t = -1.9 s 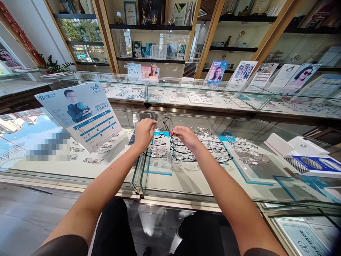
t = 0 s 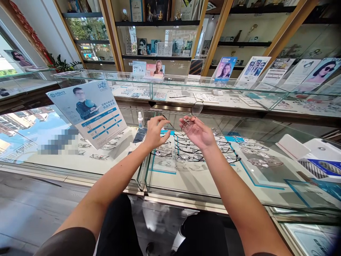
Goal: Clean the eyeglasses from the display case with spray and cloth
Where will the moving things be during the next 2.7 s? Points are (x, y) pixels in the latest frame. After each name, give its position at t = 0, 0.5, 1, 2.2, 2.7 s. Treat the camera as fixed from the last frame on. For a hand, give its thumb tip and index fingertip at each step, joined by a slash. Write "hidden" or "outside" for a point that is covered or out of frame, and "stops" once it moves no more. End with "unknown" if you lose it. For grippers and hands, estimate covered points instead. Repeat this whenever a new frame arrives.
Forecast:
thin-framed eyeglasses: (193, 117) (192, 117) (193, 118) (170, 129) (171, 128)
small white spray bottle: (140, 120) (140, 121) (143, 117) (158, 127) (158, 128)
left hand: (168, 129)/(168, 123) (145, 119)/(139, 113) (148, 117)/(146, 117) (164, 122)/(161, 127) (164, 122)/(161, 127)
right hand: (194, 119)/(192, 122) (194, 120)/(194, 122) (194, 120)/(193, 121) (169, 133)/(168, 136) (171, 132)/(170, 134)

